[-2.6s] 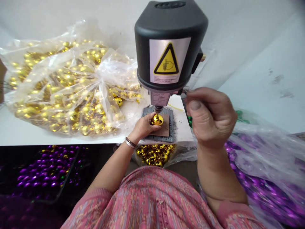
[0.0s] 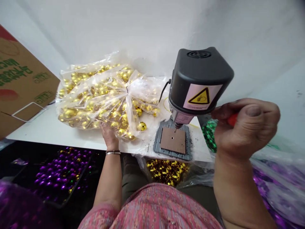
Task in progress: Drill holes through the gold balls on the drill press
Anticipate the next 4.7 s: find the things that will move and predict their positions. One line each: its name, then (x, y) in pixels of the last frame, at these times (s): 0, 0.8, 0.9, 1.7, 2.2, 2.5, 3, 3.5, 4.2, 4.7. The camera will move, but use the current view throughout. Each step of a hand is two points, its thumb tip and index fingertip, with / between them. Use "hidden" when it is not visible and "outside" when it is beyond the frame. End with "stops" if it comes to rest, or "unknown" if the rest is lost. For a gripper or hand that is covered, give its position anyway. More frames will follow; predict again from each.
drill press lever with red knob: (232, 120) (230, 126) (229, 126) (230, 126) (233, 83) (234, 84) (235, 85) (238, 108) (218, 138) (212, 128)
gold ball: (142, 127) (154, 123) (154, 126) (163, 131) (168, 133) (174, 133) (179, 135) (176, 135) stops
left hand: (113, 121)/(105, 117) (155, 124)/(153, 118) (155, 129)/(152, 122) (158, 133)/(155, 123) (165, 136)/(161, 128) (171, 136)/(167, 129) (174, 140)/(173, 128) (176, 142)/(176, 132) stops
right hand: (252, 107)/(231, 108) (245, 116)/(226, 115) (246, 116)/(225, 114) (250, 115)/(225, 114) (257, 60)/(236, 74) (263, 60)/(233, 74) (264, 63)/(232, 74) (246, 93)/(242, 85) (222, 131)/(220, 122) (214, 135)/(217, 129)

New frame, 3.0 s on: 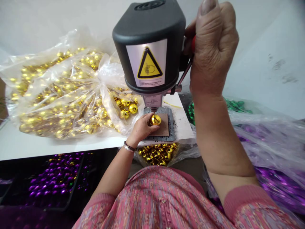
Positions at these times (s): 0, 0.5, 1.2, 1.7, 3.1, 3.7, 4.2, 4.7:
drill press lever with red knob: (193, 47) (195, 76) (184, 117) (178, 107) (192, 92) (193, 92) (197, 62) (196, 46)
gold ball: (155, 120) (154, 121) (153, 121) (153, 122) (146, 142) hidden hidden hidden
gold ball: hidden hidden (128, 111) (128, 111) (128, 111) (131, 108) (139, 120) (148, 120)
left hand: (157, 126)/(155, 114) (159, 127)/(158, 117) (159, 127)/(158, 119) (159, 127)/(157, 118) (139, 129)/(148, 121) (134, 113)/(135, 103) (139, 119)/(144, 115) (152, 123)/(150, 116)
right hand: outside/(191, 34) (201, 54)/(194, 42) (187, 108)/(183, 98) (182, 114)/(180, 108) (211, 60)/(188, 69) (205, 65)/(190, 74) (210, 13)/(194, 44) outside/(192, 31)

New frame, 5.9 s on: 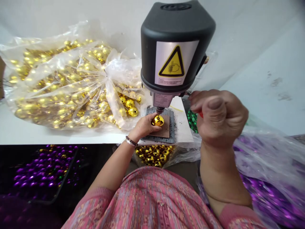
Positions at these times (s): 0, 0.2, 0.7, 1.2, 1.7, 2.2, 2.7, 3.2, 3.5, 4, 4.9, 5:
drill press lever with red knob: (201, 113) (196, 116) (192, 118) (190, 119) (202, 115) (212, 92) (210, 97) (209, 99) (210, 100) (211, 100) (205, 109) (199, 115)
gold ball: (159, 121) (159, 121) (159, 121) (158, 121) (158, 121) (156, 129) hidden hidden hidden hidden hidden hidden
gold ball: (133, 112) (133, 112) (133, 112) (133, 112) (133, 112) (133, 112) (133, 111) (136, 108) (148, 118) (155, 119) (159, 120) (159, 121)
left hand: (159, 128)/(160, 116) (159, 128)/(159, 115) (160, 128)/(160, 116) (160, 128)/(160, 116) (160, 129)/(160, 116) (155, 137)/(159, 122) (132, 111)/(133, 108) (140, 111)/(139, 104) (150, 124)/(150, 115) (156, 126)/(154, 113) (159, 128)/(160, 114) (159, 127)/(160, 115)
right hand: (213, 98)/(193, 109) (204, 109)/(189, 113) (201, 117)/(188, 115) (195, 125)/(185, 120) (219, 104)/(197, 103) (246, 57)/(208, 76) (235, 71)/(206, 82) (233, 77)/(205, 86) (233, 77)/(203, 88) (234, 79)/(202, 87) (216, 96)/(196, 100) (209, 105)/(194, 106)

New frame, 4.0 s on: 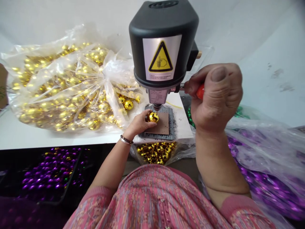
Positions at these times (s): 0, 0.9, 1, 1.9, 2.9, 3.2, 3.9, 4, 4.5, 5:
drill press lever with red knob: (201, 92) (196, 102) (191, 108) (182, 106) (200, 86) (199, 90) (200, 90) (201, 84) (200, 48) (199, 51)
gold ball: (153, 117) (158, 118) (157, 118) (157, 118) (155, 129) (151, 158) hidden hidden hidden hidden
gold ball: (129, 105) (129, 105) (129, 105) (129, 105) (129, 105) (129, 105) (132, 109) (133, 110) (143, 115) (150, 118)
left hand: (155, 123)/(153, 111) (158, 125)/(159, 112) (158, 125)/(159, 113) (159, 126)/(160, 113) (153, 137)/(157, 121) (137, 119)/(142, 113) (134, 111)/(132, 104) (133, 114)/(133, 109) (145, 122)/(143, 107) (154, 121)/(153, 116)
right hand: (218, 70)/(193, 80) (205, 88)/(187, 94) (200, 98)/(186, 99) (188, 115)/(181, 111) (222, 57)/(196, 70) (221, 65)/(197, 75) (217, 67)/(195, 80) (222, 49)/(197, 71) outside/(202, 37) outside/(204, 33)

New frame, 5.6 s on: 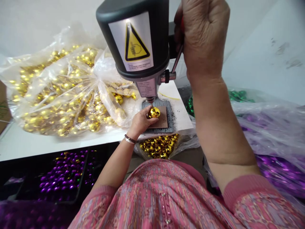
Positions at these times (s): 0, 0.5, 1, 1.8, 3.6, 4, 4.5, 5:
drill press lever with red knob: (182, 33) (183, 78) (176, 101) (171, 96) (181, 74) (181, 76) (183, 65) (178, 36)
gold ball: hidden hidden hidden hidden hidden (122, 113) (139, 117) (146, 112)
left hand: (156, 119)/(152, 107) (157, 120)/(154, 106) (156, 120)/(153, 108) (157, 120)/(154, 107) (121, 115)/(120, 110) (125, 118)/(119, 108) (135, 116)/(137, 112) (150, 113)/(147, 109)
right hand: outside/(189, 14) (186, 46)/(182, 76) (182, 90)/(173, 102) (180, 115)/(173, 115) (195, 38)/(184, 66) (193, 46)/(185, 69) (193, 27)/(181, 60) outside/(182, 21)

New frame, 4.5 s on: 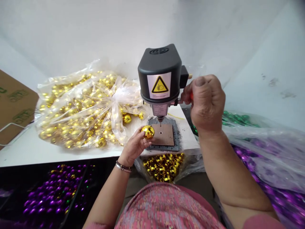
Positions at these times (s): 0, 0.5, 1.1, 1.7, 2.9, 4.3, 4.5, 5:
drill press lever with red knob: (192, 97) (187, 76) (189, 75) (190, 76) (185, 121) (192, 95) (192, 96) (192, 98)
gold ball: (148, 132) (157, 127) (165, 128) (162, 128) (161, 129) (155, 134) (152, 141) (146, 185)
left hand: (145, 130)/(146, 127) (158, 129)/(154, 126) (162, 136)/(160, 124) (164, 135)/(162, 124) (165, 136)/(162, 125) (163, 140)/(160, 127) (160, 146)/(158, 131) (135, 126)/(137, 121)
right hand: (198, 78)/(190, 93) (191, 46)/(189, 69) (194, 47)/(193, 68) (196, 53)/(193, 72) (192, 121)/(185, 127) (204, 67)/(193, 87) (202, 69)/(194, 88) (202, 77)/(191, 91)

